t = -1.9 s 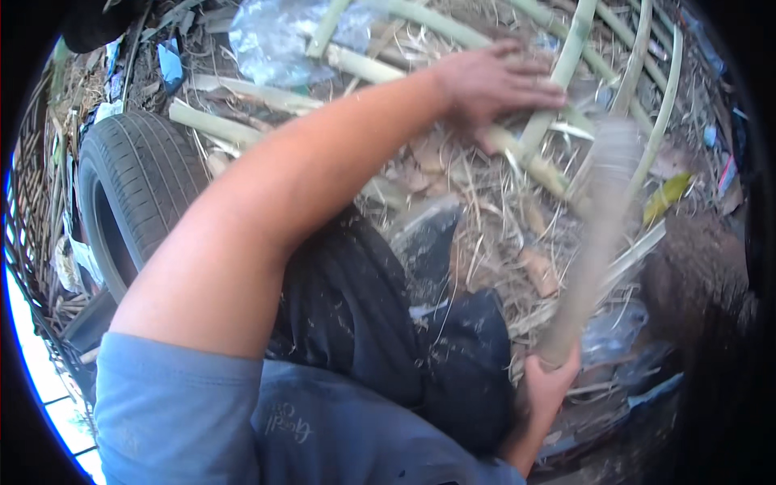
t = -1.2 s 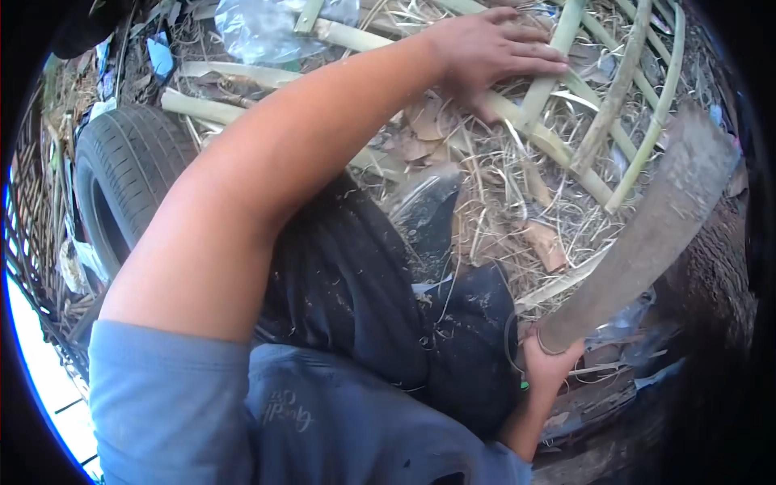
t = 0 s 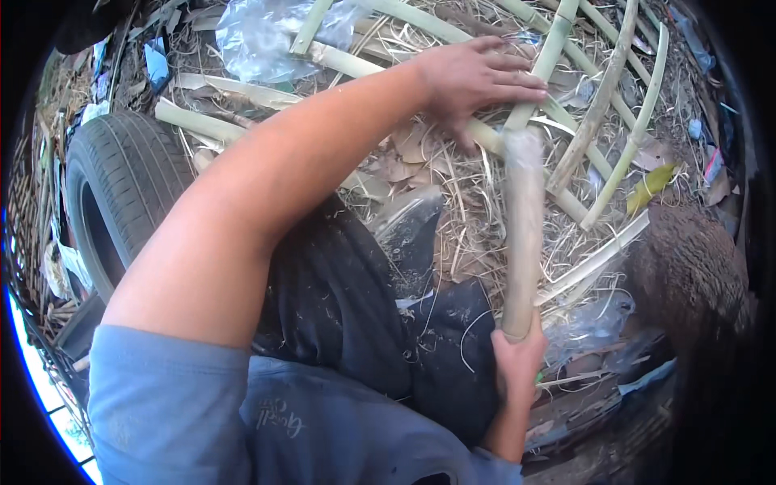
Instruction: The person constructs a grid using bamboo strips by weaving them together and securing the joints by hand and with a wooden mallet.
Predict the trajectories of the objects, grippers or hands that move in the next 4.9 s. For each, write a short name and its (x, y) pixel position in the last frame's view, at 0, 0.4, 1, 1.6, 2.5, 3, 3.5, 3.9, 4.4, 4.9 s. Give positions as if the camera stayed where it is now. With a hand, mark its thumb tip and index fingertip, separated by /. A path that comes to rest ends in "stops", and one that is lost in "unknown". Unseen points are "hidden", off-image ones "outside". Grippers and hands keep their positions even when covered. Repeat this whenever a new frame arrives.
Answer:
wooden stick mallet: (521, 249) (548, 258) (584, 270) (592, 260) (550, 255) (592, 337) (566, 324) (566, 318) (562, 313) (570, 302)
bamboo strip grid: (533, 42) (533, 42) (533, 42) (533, 42) (533, 42) (533, 42) (543, 21) (542, 21) (541, 19) (548, 23)
left hand: (467, 145)/(552, 95) (468, 145)/(552, 100) (467, 149)/(551, 103) (468, 148)/(553, 104) (469, 153)/(552, 102) (459, 147)/(492, 102) (524, 117)/(509, 51) (521, 112)/(513, 48) (521, 114)/(514, 47) (332, 195)/(320, 109)
right hand: (510, 340)/(531, 322) (514, 334)/(536, 319) (512, 339)/(538, 321) (509, 334)/(529, 319) (514, 332)/(537, 318) (551, 393)/(574, 390) (524, 369)/(545, 359) (520, 359)/(543, 343) (518, 351)/(537, 339) (521, 335)/(545, 335)

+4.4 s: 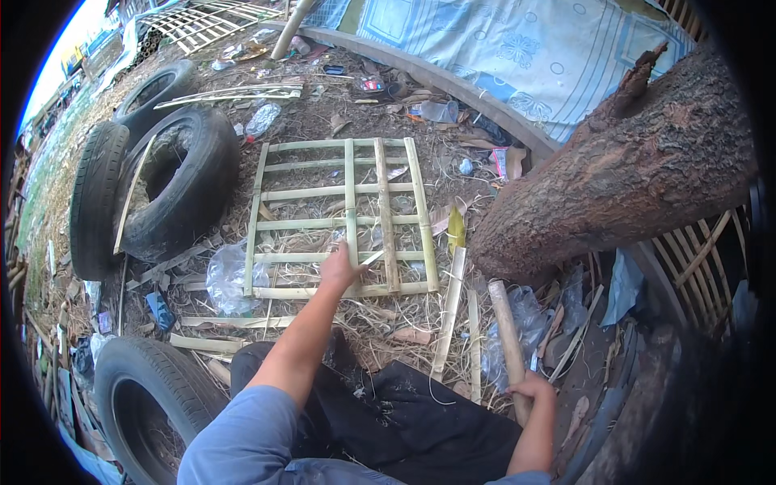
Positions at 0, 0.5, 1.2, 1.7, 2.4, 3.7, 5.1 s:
left hand: (365, 270)/(341, 240) (288, 346)/(266, 307) (272, 369)/(250, 338) unknown
right hand: (504, 393)/(517, 376) (494, 382)/(517, 368) (478, 367)/(494, 352) (474, 368)/(488, 353) (474, 371)/(488, 356) (474, 371)/(487, 356) (467, 369)/(481, 353)

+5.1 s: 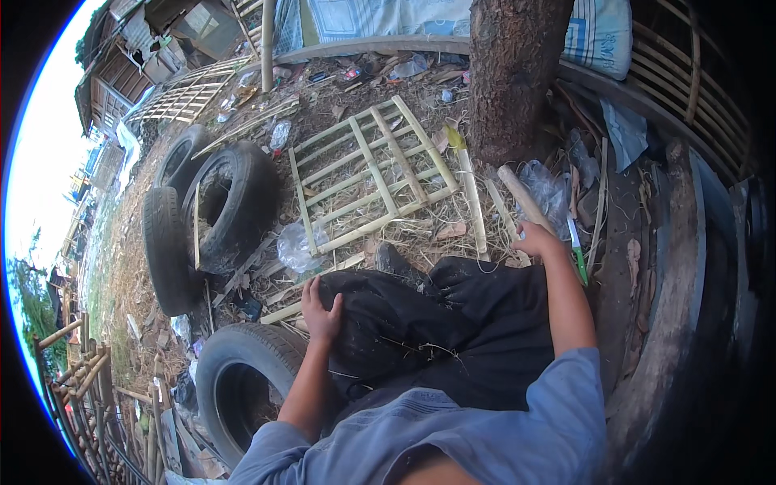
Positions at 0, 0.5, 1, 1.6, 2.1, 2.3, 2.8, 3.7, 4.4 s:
bamboo strip grid: (370, 172) (370, 172) (370, 172) (370, 172) (370, 172) (366, 171) (355, 150) (350, 145) (327, 109)
left hand: (339, 296)/(316, 276) (339, 294)/(320, 275) (333, 298)/(314, 278) (368, 256)/(358, 250) (371, 228)/(378, 236) (364, 228)/(374, 237) (348, 197)/(347, 201) (329, 179)/(336, 179) (250, 102)/(260, 102)
right hand: (511, 248)/(520, 232) (484, 397)/(442, 351) (562, 435)/(544, 397) (539, 273)/(542, 263) (521, 267)/(528, 256) (518, 270)/(525, 257) (515, 269)/(520, 261) (510, 275)/(515, 268) (503, 274)/(508, 267)

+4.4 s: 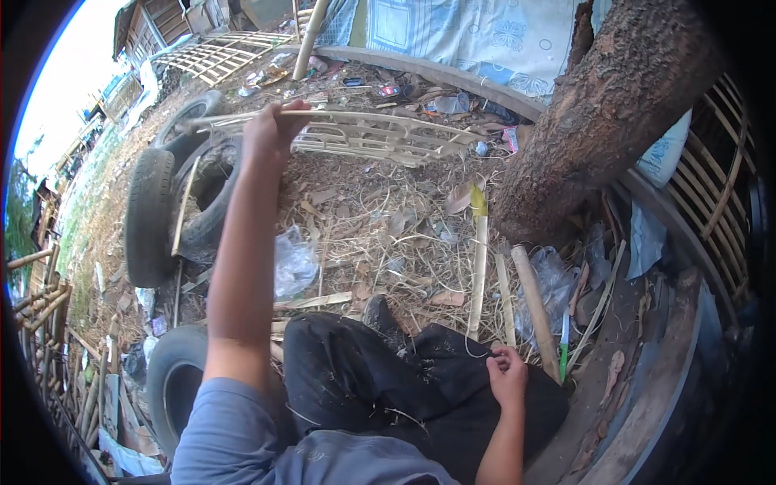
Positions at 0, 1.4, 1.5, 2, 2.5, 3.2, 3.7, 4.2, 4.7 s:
bamboo strip grid: (358, 133) (258, 196) (294, 210) (378, 252) (388, 210) (365, 189) (383, 194) (382, 203) (370, 206)
left hand: (274, 103)/(286, 105) (153, 8)/(157, 16) (226, 1)/(225, 3) (421, 81)/(389, 44) (260, 267)/(235, 213) (275, 259)/(289, 260) (318, 264)/(306, 258) (374, 280)/(377, 263) (362, 264)/(367, 253)
right hand: (489, 359)/(495, 354) (383, 368)/(380, 346) (378, 391)/(377, 369) (373, 413)/(375, 398) (377, 275)/(380, 269) (363, 232)/(368, 227) (399, 240)/(398, 240) (400, 261)/(401, 267) (405, 277)/(411, 265)

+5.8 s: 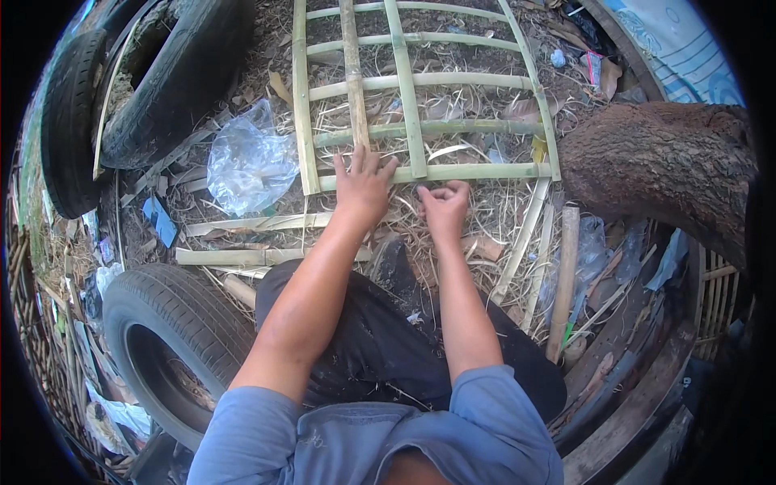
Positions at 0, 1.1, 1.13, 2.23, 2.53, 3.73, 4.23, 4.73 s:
bamboo strip grid: (418, 87) (406, 77) stops
left hand: (383, 197)/(391, 158) (395, 175)/(391, 154) (396, 177)/(391, 158) (387, 174)/(391, 162) (384, 175)/(387, 162) (404, 184)/(400, 153) (417, 204)/(419, 182) (431, 220)/(431, 198)
right hand: (423, 189)/(444, 182) (448, 201)/(471, 172) (444, 204)/(466, 174) (437, 188)/(455, 175) (452, 190)/(471, 171) (441, 189)/(432, 161) (383, 77)/(382, 70) (372, 63)/(373, 67)

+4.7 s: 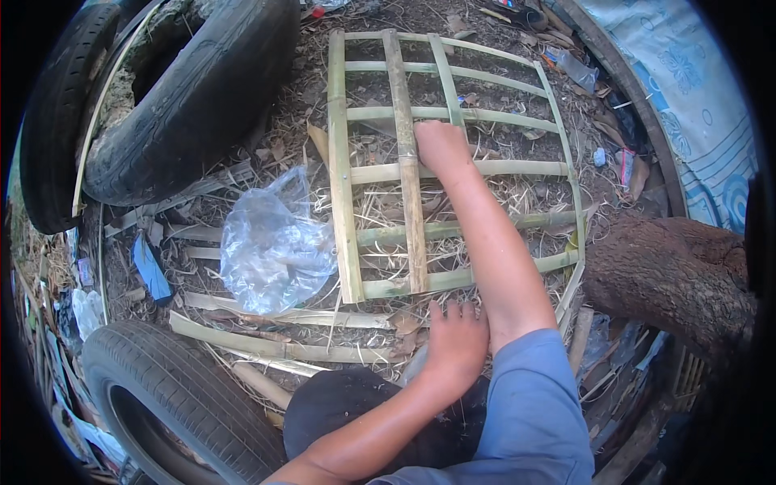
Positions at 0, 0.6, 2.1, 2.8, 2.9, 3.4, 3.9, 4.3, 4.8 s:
left hand: (472, 332)/(474, 308) (484, 339)/(487, 304) (457, 282)/(456, 259) (452, 283)/(450, 263) (449, 283)/(449, 261) (447, 284)/(448, 262) (453, 282)/(454, 259) (457, 278)/(462, 256) (456, 279)/(463, 256)
right hand: (424, 135)/(422, 138) (446, 129)/(442, 101) (483, 271)/(484, 270) (479, 273)/(480, 270) (479, 272)/(480, 269) (476, 271)/(477, 268) stops

